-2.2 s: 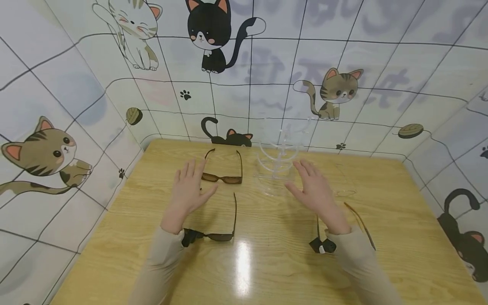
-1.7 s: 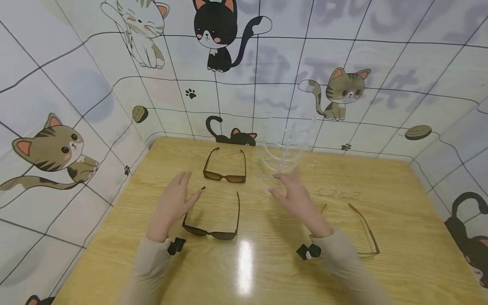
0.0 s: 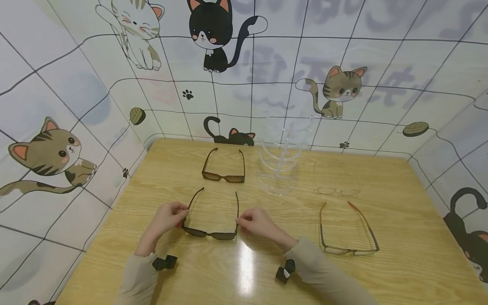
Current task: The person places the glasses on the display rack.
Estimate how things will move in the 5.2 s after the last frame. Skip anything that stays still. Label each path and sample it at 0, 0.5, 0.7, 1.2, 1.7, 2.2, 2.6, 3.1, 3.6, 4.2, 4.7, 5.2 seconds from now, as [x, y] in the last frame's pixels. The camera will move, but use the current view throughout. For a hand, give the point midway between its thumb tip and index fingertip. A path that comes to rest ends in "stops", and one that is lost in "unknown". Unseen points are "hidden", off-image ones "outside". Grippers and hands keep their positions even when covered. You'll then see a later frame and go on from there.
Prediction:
black sunglasses: [210, 230] [216, 228] [221, 227] [240, 221] [258, 213] [271, 204] [277, 192] [280, 178] [280, 173] [281, 174] stops
left hand: [191, 211] [196, 209] [200, 207] [217, 201] [235, 195] [248, 188] [254, 179] [258, 168] stops
right hand: [240, 225] [245, 224] [251, 223] [269, 217] [287, 209] [300, 199] [304, 187] [307, 171] stops

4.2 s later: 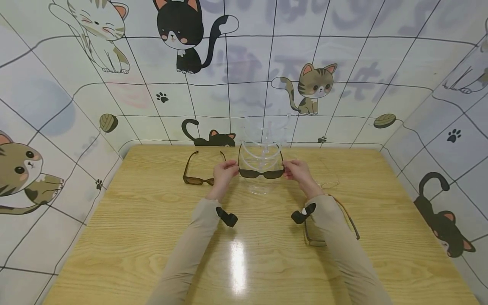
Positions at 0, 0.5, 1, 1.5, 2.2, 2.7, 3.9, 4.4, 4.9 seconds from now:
left hand: [240, 164] [240, 164] [241, 166] [241, 164] [242, 164] [237, 164] [211, 176] [203, 180] [189, 181]
right hand: [286, 163] [287, 162] [286, 165] [285, 162] [286, 162] [292, 163] [259, 177] [247, 179] [236, 177]

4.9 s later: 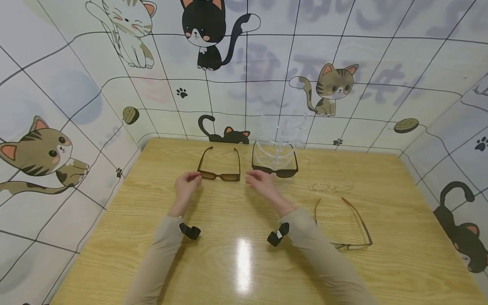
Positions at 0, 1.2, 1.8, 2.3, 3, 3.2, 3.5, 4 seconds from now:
brown sunglasses: [219, 173] [218, 172] [217, 176] [215, 177] [216, 182] [218, 183] [224, 184] [236, 186]
left hand: [203, 175] [201, 165] [199, 168] [195, 169] [195, 172] [197, 173] [202, 173] [214, 173]
right hand: [249, 175] [243, 171] [242, 172] [240, 174] [243, 176] [247, 177] [252, 178] [267, 180]

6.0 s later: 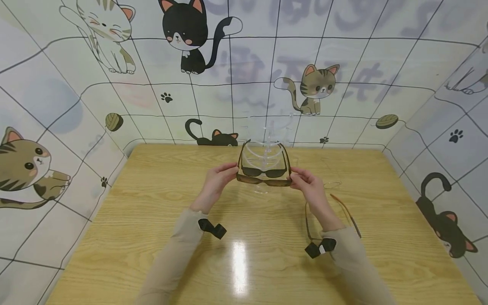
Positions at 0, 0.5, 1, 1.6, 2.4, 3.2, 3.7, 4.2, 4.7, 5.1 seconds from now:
brown sunglasses: [264, 179] [265, 166] [264, 159] stops
left hand: [240, 166] [242, 157] [243, 150] [245, 148] [245, 148] [245, 149] [245, 149] [241, 149] [241, 159] [247, 169]
right hand: [294, 172] [294, 159] [292, 152] [292, 151] [292, 152] [292, 151] [292, 153] [293, 154] [300, 159] [307, 167]

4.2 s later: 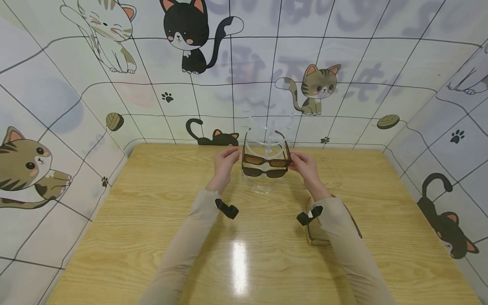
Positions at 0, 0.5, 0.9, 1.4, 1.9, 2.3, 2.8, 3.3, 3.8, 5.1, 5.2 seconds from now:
eyeglasses with orange temple tips: [326, 240] [326, 240] [326, 240] [326, 240] [326, 240] [326, 240] [326, 240] [326, 240] [343, 237] [338, 230] [337, 229]
left hand: [242, 149] [242, 159] [248, 169] [258, 179] [272, 190] [284, 198] [301, 211] [310, 220] [313, 223] [309, 214] [308, 212]
right hand: [294, 154] [301, 159] [308, 167] [317, 179] [332, 192] [348, 205] [360, 214] [367, 220] [365, 223] [360, 220] [360, 218]

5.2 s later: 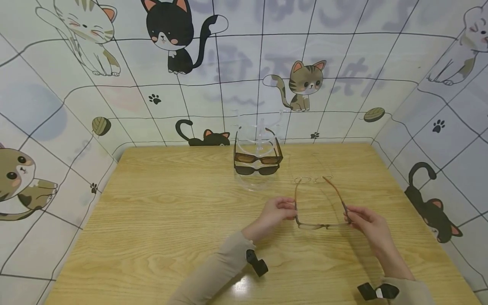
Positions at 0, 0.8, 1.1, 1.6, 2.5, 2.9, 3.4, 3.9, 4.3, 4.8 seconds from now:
eyeglasses with orange temple tips: [323, 222] [316, 205] [311, 199] [300, 193] [273, 176] [264, 165] [260, 153] [257, 145] stops
left hand: [300, 207] [292, 191] [286, 186] [275, 179] [247, 165] [240, 155] [236, 144] [234, 137] stops
right hand: [350, 210] [344, 194] [338, 187] [327, 180] [299, 162] [292, 152] [288, 141] [284, 133] stops

